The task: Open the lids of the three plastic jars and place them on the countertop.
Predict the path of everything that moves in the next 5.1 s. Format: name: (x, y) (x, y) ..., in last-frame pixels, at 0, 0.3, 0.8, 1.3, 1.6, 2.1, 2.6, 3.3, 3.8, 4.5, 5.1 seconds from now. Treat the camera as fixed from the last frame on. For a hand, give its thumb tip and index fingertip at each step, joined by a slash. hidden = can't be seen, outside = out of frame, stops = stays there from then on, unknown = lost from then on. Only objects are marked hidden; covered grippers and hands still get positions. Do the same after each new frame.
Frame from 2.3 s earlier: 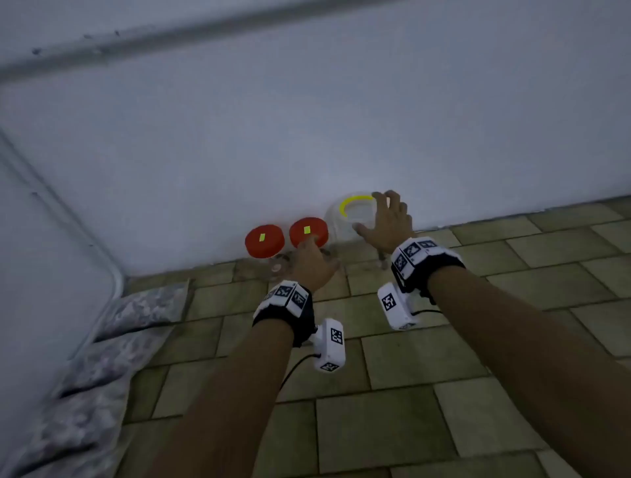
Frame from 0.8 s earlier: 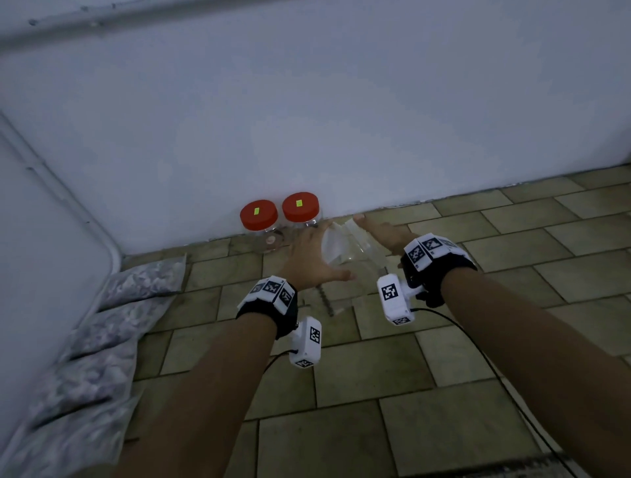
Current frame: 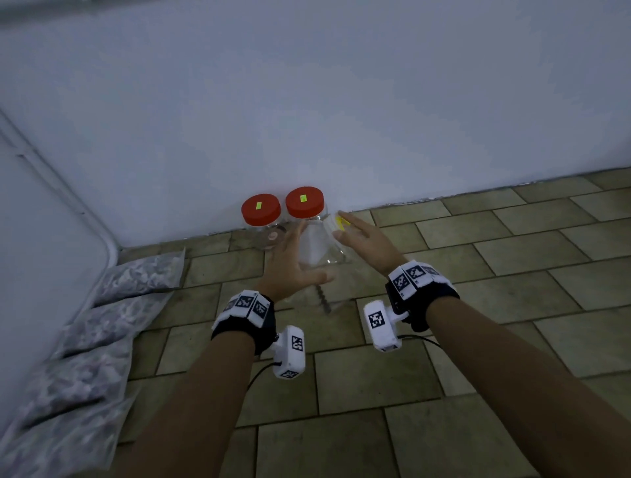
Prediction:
large clear plastic jar: (323, 268) (323, 271) (327, 270) (325, 271) (323, 270) (322, 267) (418, 258) (443, 264) (442, 257) stops
clear lid with yellow handle: (340, 227) (345, 234) (346, 231) (346, 231) (345, 217) (416, 258) (472, 270) (490, 276) (497, 277) stops
left hand: (334, 273)/(306, 220) (330, 284)/(295, 223) (334, 285)/(300, 223) (336, 287)/(299, 225) (326, 297)/(290, 233) (324, 298)/(277, 240) (416, 292)/(372, 226) (442, 302)/(398, 228) (400, 289)/(361, 246) (269, 239)/(250, 215) (267, 233)/(257, 206)
right hand: (332, 233)/(338, 214) (367, 265)/(369, 231) (349, 247)/(351, 229) (347, 242)/(350, 222) (343, 239)/(342, 214) (406, 275)/(418, 256) (460, 290)/(485, 265) (477, 302)/(498, 264) (437, 333)/(442, 343) (301, 223)/(309, 201) (291, 218)/(307, 200)

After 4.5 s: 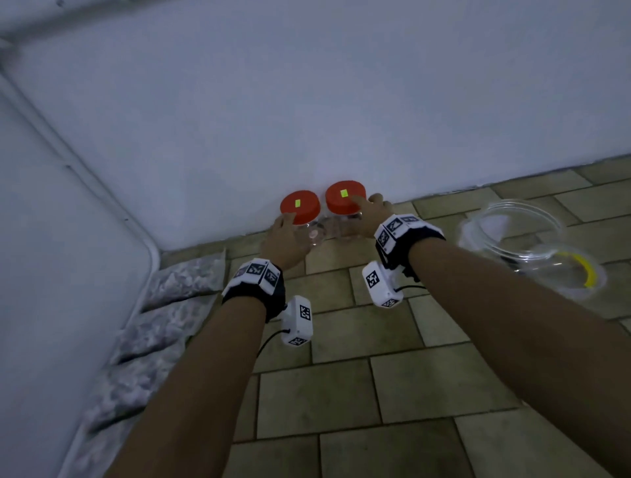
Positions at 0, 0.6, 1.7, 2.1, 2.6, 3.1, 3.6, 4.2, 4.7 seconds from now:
small clear plastic jar: (347, 223) (343, 224) (341, 306) (334, 312) (338, 317) (321, 309) (337, 304) (370, 293) (386, 291)
red jar lid with sticker: (345, 196) (341, 198) (355, 296) (352, 293) (360, 302) (397, 296) (417, 289) (432, 290) (433, 292)
left hand: (314, 238)/(291, 214) (309, 232)/(296, 204) (351, 340)/(326, 281) (334, 342)/(327, 301) (343, 353)/(326, 297) (335, 343)/(308, 292) (349, 340)/(328, 293) (381, 331)/(344, 277) (401, 327)/(355, 275)
right hand: (345, 220)/(352, 196) (334, 215)/(349, 195) (343, 270)/(348, 291) (356, 307)/(363, 271) (339, 292)/(351, 277) (383, 313)/(398, 268) (408, 306)/(414, 275) (426, 302)/(427, 283) (429, 302)/(430, 290)

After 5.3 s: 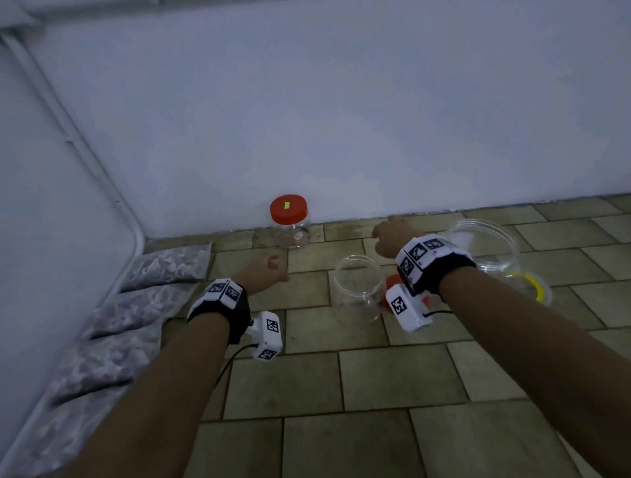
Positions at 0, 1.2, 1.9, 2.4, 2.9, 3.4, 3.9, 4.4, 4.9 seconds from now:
small clear plastic jar: (292, 233) (259, 254) (261, 294) (248, 296) (246, 296) (245, 309) (247, 305) (250, 303) (237, 291)
red jar lid with sticker: (289, 209) (273, 250) (276, 288) (262, 282) (262, 287) (261, 285) (264, 284) (266, 283) (285, 294)
left hand: (289, 277)/(276, 256) (263, 276)/(249, 236) (258, 320)/(250, 272) (251, 319)/(239, 274) (250, 322)/(239, 276) (246, 333)/(254, 293) (248, 329)/(254, 283) (244, 326)/(260, 288) (247, 317)/(240, 282)
right hand: (381, 240)/(378, 236) (247, 218)/(259, 245) (268, 266)/(265, 279) (253, 286)/(267, 260) (247, 286)/(264, 273) (262, 311)/(252, 262) (245, 273)/(273, 268) (249, 273)/(268, 267) (272, 311)/(289, 266)

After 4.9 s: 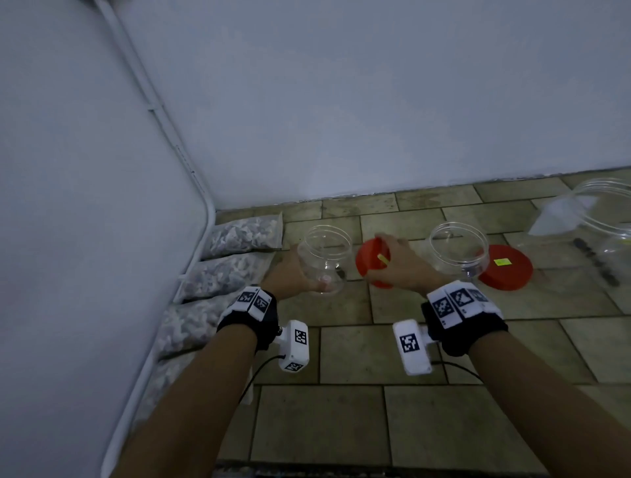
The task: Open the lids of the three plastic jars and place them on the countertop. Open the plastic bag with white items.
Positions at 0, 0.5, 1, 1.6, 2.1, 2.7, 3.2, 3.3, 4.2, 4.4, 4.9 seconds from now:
small clear plastic jar: (324, 258) (332, 266) (342, 267) stops
red jar lid with sticker: (375, 262) (386, 277) (392, 278) stops
plastic bag of white items: (166, 379) (166, 379) (166, 379) (166, 379) (179, 394) (188, 393) (195, 387) (194, 387) (198, 379) (199, 379) (208, 376)
left hand: (339, 284)/(324, 250) (340, 296)/(315, 257) (350, 299)/(323, 257) (243, 347)/(226, 353) (247, 381)/(226, 389) (247, 387)/(249, 390) (251, 383)/(249, 387) (250, 381)/(248, 385) (250, 374)/(246, 384) (252, 371)/(250, 380) (211, 372)/(207, 388)
right hand: (363, 279)/(375, 234) (379, 292)/(386, 260) (378, 296)/(386, 265) (282, 354)/(290, 360) (248, 356)/(257, 362) (246, 357)/(260, 365) (252, 365)/(255, 367) (251, 365)/(253, 365) (258, 362)/(259, 366) (258, 362)/(259, 368) (261, 358)/(270, 362)

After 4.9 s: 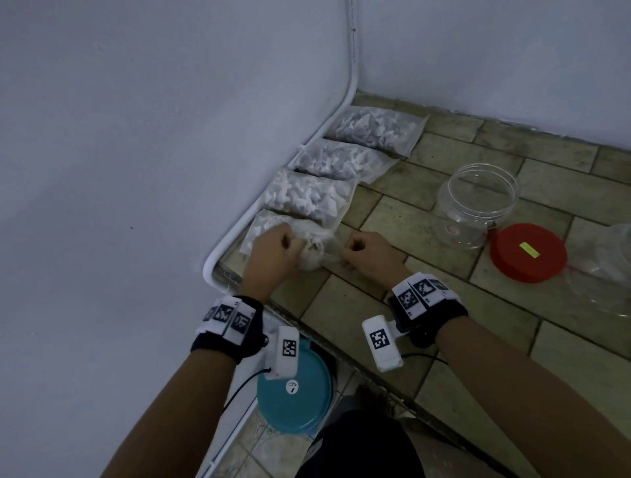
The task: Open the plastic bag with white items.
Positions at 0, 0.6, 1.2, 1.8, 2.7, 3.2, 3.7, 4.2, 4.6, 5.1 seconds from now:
left hand: (298, 240)/(290, 250) (304, 246)/(284, 254) (323, 234)/(314, 228) (346, 220)/(332, 212) (345, 219)/(343, 218) (341, 218)/(340, 217) (340, 216)/(339, 219) (322, 201)/(319, 202) (322, 199)/(327, 204) (314, 213)/(322, 181)
right hand: (341, 252)/(347, 260) (349, 238)/(349, 248) (349, 202)/(346, 210) (344, 208)/(342, 217) (351, 210)/(345, 214) (351, 209)/(346, 213) (347, 216)/(345, 217) (350, 215)/(356, 217) (347, 206)/(345, 222) (353, 201)/(346, 220)

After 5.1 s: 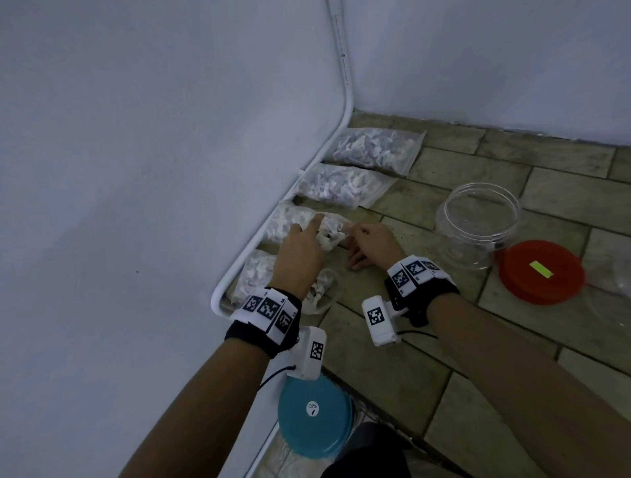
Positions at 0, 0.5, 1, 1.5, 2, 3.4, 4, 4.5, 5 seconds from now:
plastic bag of white items: (307, 225) (326, 242) stops
plastic bag of white items: (343, 185) (343, 185) (346, 180) (346, 180) (346, 182) (344, 187) (338, 191) (336, 193) (361, 207)
left hand: (311, 243)/(318, 209) (343, 218)/(344, 221) (367, 202)/(362, 200) (368, 200)/(361, 206) (356, 205)/(352, 212) (355, 209)/(355, 213) (336, 197)/(345, 188) (345, 203)/(351, 195) (398, 162)/(392, 157)
right hand: (351, 226)/(346, 245) (379, 204)/(367, 217) (380, 201)/(376, 204) (371, 203)/(366, 205) (368, 205)/(362, 207) (367, 213)/(359, 220) (369, 203)/(380, 216) (373, 205)/(377, 210) (388, 220)/(389, 218)

